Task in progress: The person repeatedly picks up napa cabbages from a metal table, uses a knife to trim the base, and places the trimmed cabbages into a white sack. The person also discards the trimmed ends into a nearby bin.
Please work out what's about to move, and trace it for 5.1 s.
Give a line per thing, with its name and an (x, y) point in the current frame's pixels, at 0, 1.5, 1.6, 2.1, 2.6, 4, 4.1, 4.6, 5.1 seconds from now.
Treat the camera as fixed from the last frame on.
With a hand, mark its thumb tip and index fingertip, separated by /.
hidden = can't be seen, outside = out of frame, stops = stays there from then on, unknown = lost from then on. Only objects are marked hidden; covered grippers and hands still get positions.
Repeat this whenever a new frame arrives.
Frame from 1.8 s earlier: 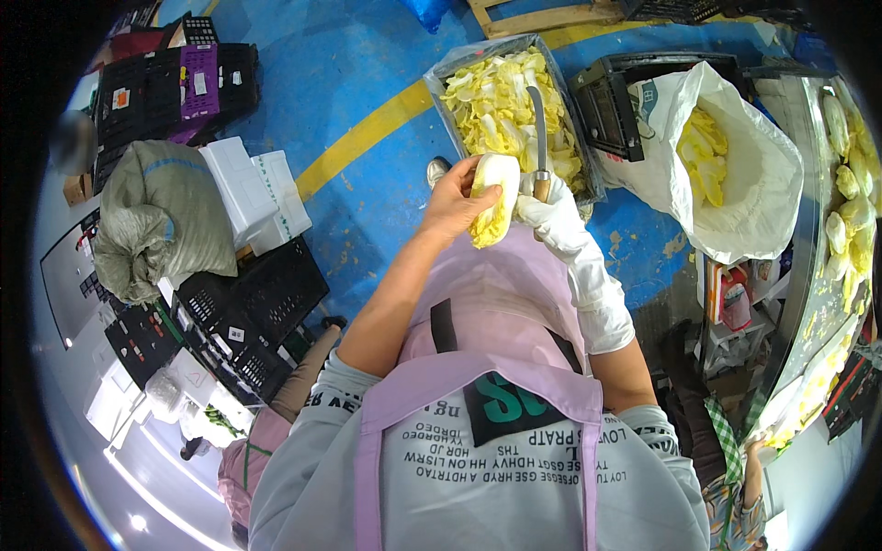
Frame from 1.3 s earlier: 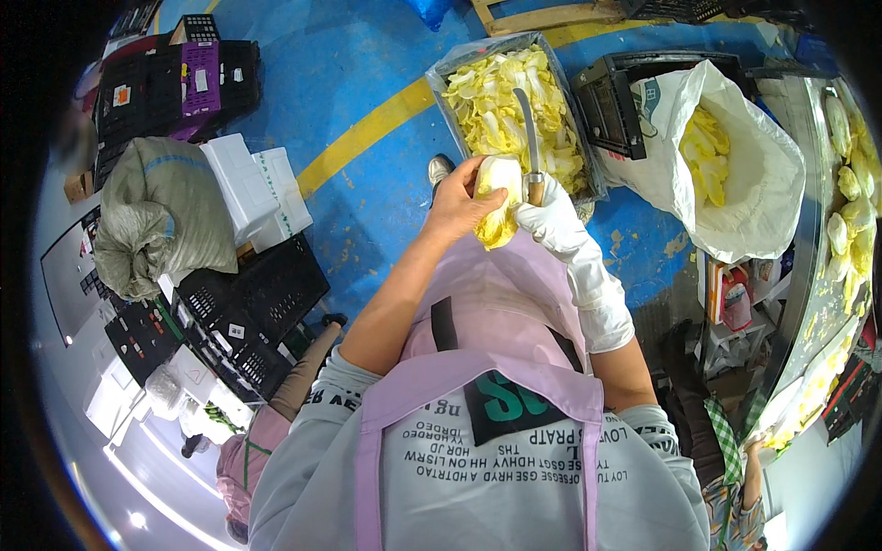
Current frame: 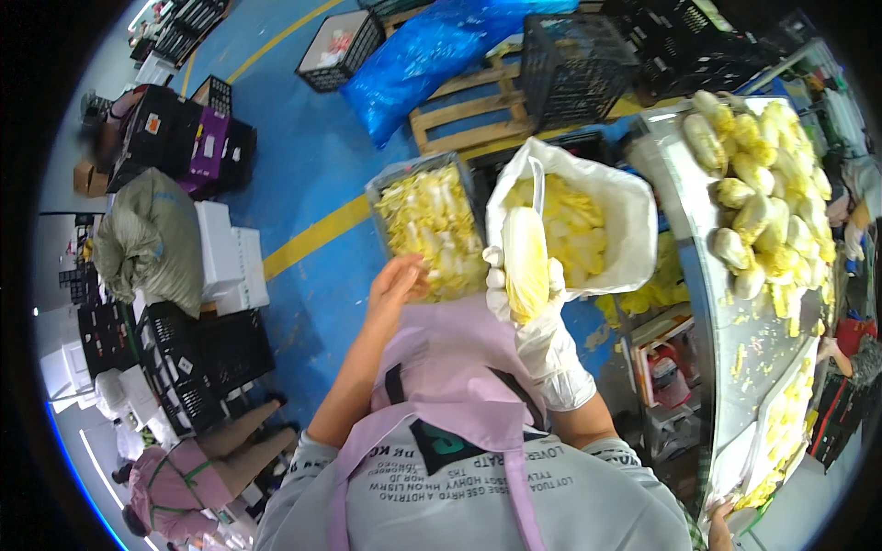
curved knife with wooden handle: (536, 190) hidden hidden hidden hidden (489, 350) (469, 358) (415, 320) (375, 313)
white and yellow napa cabbage: (752, 218) (752, 218) (752, 218) (750, 223) (729, 206) (483, 383) (467, 384) (402, 341) (379, 305)
left hand: (411, 269)/(418, 257) (563, 325)/(560, 316) (553, 331)/(549, 323) (530, 376)/(527, 370) (552, 358)/(550, 353) (522, 417)/(447, 377) (504, 415)/(433, 379) (423, 365)/(380, 332) (384, 324)/(361, 290)
right hand: (554, 262)/(498, 242) (786, 354)/(781, 352) (784, 302)/(781, 299) (763, 215)/(770, 200) (728, 201)/(733, 183) (485, 412)/(473, 380) (462, 416)/(450, 387) (401, 346)/(392, 325) (397, 328)/(404, 317)

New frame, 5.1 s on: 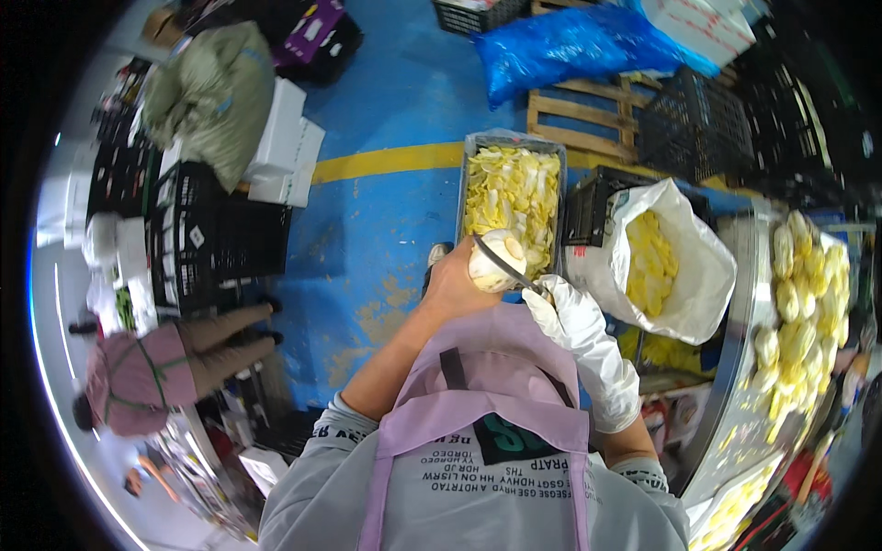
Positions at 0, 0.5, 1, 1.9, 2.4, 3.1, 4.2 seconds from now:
curved knife with wooden handle: (513, 271) (463, 235) (529, 222) (516, 175) (532, 183) (546, 189) (557, 199)
white and yellow napa cabbage: (496, 262) (459, 244) (470, 221) (458, 211) (468, 207) (460, 205) (472, 226)
left hand: (506, 285)/(495, 241) (451, 266)/(465, 231) (468, 246)/(469, 204) (463, 193)/(469, 195) (483, 203)/(471, 179) (466, 180)/(478, 185) (478, 200)/(488, 205)
right hand: (534, 297)/(540, 288) (479, 263)/(484, 254) (503, 240)/(507, 247) (476, 209)/(488, 200) (483, 209)/(500, 197) (498, 212)/(517, 200) (508, 223)/(514, 219)

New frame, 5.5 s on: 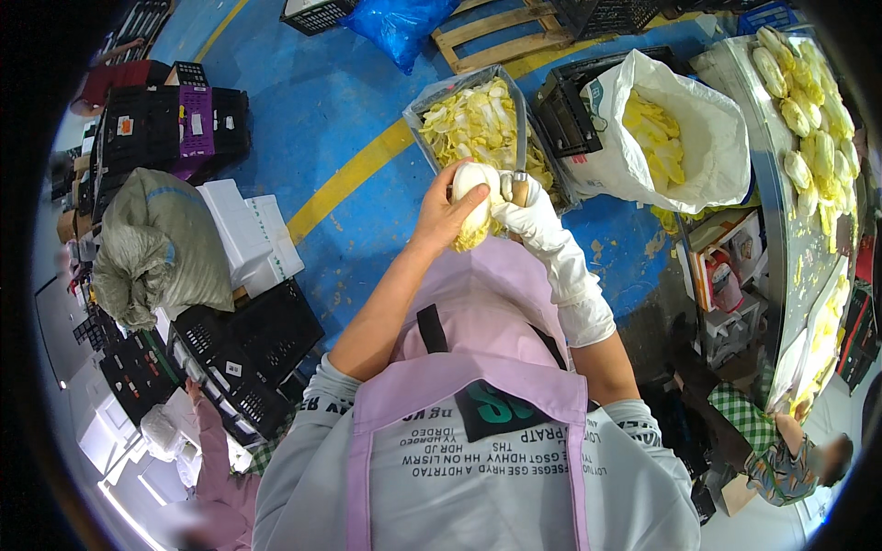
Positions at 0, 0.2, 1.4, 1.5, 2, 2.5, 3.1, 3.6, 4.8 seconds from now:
curved knife with wooden handle: (521, 149) (510, 148) (504, 153) (498, 170) (505, 192) (478, 201) (490, 194) (475, 201) (530, 151)
left hand: (486, 187)/(472, 163) (486, 189)/(471, 164) (440, 172)/(481, 193) (447, 177)/(485, 204) (489, 225)/(474, 181) (488, 226)/(476, 194) (483, 215)/(465, 189) (491, 221)/(475, 192) (475, 187)/(474, 176)
right hand: (492, 206)/(491, 184) (490, 207)/(487, 181) (483, 202)/(496, 176) (484, 207)/(493, 184) (512, 215)/(519, 212) (497, 229)/(516, 224) (510, 221)/(516, 216) (498, 229)/(512, 223) (492, 197)/(489, 187)

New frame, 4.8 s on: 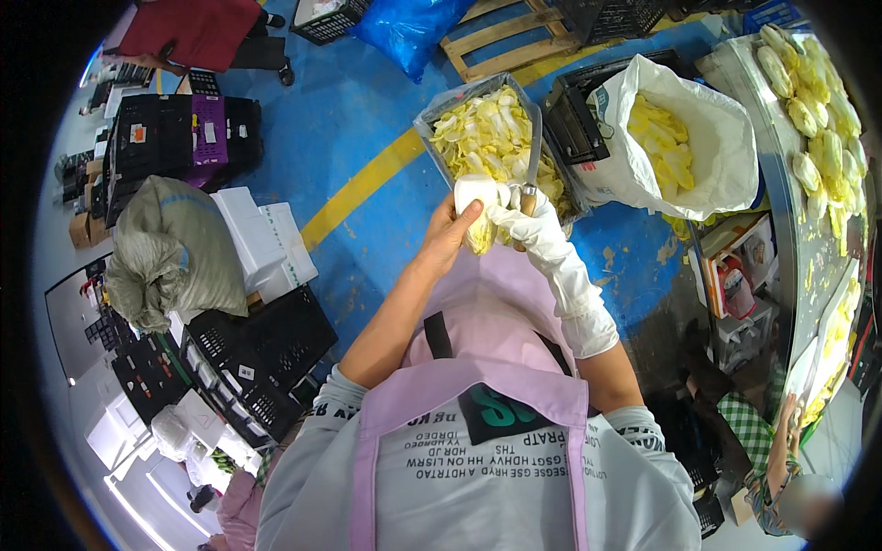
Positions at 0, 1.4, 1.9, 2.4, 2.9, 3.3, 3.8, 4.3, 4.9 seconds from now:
curved knife with wooden handle: (533, 161) (531, 157) (536, 190) (535, 157) (565, 156) (547, 156) (534, 157) stops
white and yellow napa cabbage: (478, 211) (473, 207) (442, 196) (477, 214) (464, 206) (446, 202) (473, 212) (462, 210) (475, 209)
left hand: (480, 198)/(480, 187) (477, 193)/(473, 173) (424, 172)/(439, 168) (473, 196)/(474, 180) (461, 186)/(452, 182) (422, 171)/(446, 174) (455, 181)/(477, 182) (441, 178)/(479, 182) (477, 191)/(478, 179)
right hand: (496, 208)/(493, 197) (496, 204)/(495, 200) (511, 199)/(517, 205) (503, 209)/(495, 191) (518, 199)/(512, 189) (519, 194)/(531, 180) (508, 207)/(504, 189) (507, 203)/(513, 199) (502, 216)/(498, 207)

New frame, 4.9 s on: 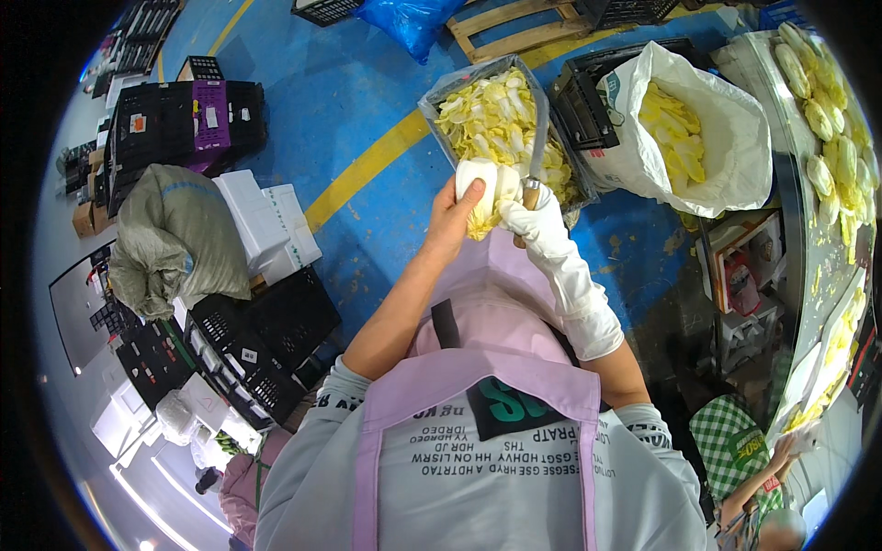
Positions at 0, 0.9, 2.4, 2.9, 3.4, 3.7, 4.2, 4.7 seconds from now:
curved knife with wooden handle: (537, 152) (541, 164) (737, 303) (805, 341) (814, 375) (836, 426) (855, 304) (866, 262)
white and yellow napa cabbage: (477, 197) (468, 193) (685, 291) (799, 323) (811, 354) (842, 407) hidden hidden
left hand: (478, 179)/(480, 166) (446, 168)/(476, 164) (666, 257)/(663, 251) (740, 227)/(737, 227) (805, 245)/(802, 245) (810, 263)/(808, 262) (813, 287)/(810, 284) (822, 306)/(817, 300)
right hand: (505, 205)/(500, 196) (503, 210)/(506, 203) (708, 341)/(703, 317) (797, 337)/(791, 323) (813, 361)/(811, 354) (839, 416)/(840, 404) (853, 307)/(846, 299) (864, 264)/(856, 261)

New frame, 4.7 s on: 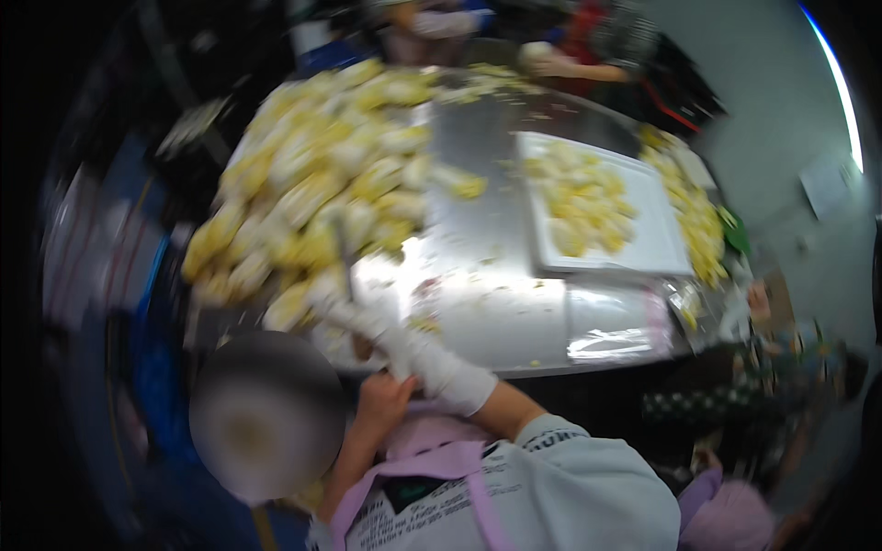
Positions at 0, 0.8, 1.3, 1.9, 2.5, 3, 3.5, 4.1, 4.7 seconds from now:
curved knife with wooden handle: (347, 282) (289, 289) (295, 277) (275, 256) (200, 461) (209, 528) (206, 525) (220, 546) outside
plump leafy napa cabbage: (248, 273) (248, 273) (258, 271) (239, 306) (251, 527) outside outside outside outside
left hand: (410, 382)/(400, 389) (308, 358)/(305, 350) (261, 283)/(254, 263) (246, 307)/(238, 295) (245, 529)/(241, 509) outside/(246, 549) outside/(238, 549) outside outside/(223, 545)
right hand: (326, 317)/(326, 330) (284, 302)/(286, 296) (293, 302)/(291, 298) (279, 289)/(279, 290) (227, 477)/(222, 471) (231, 534)/(228, 529) (227, 533)/(226, 530) outside/(232, 550) outside/(228, 548)

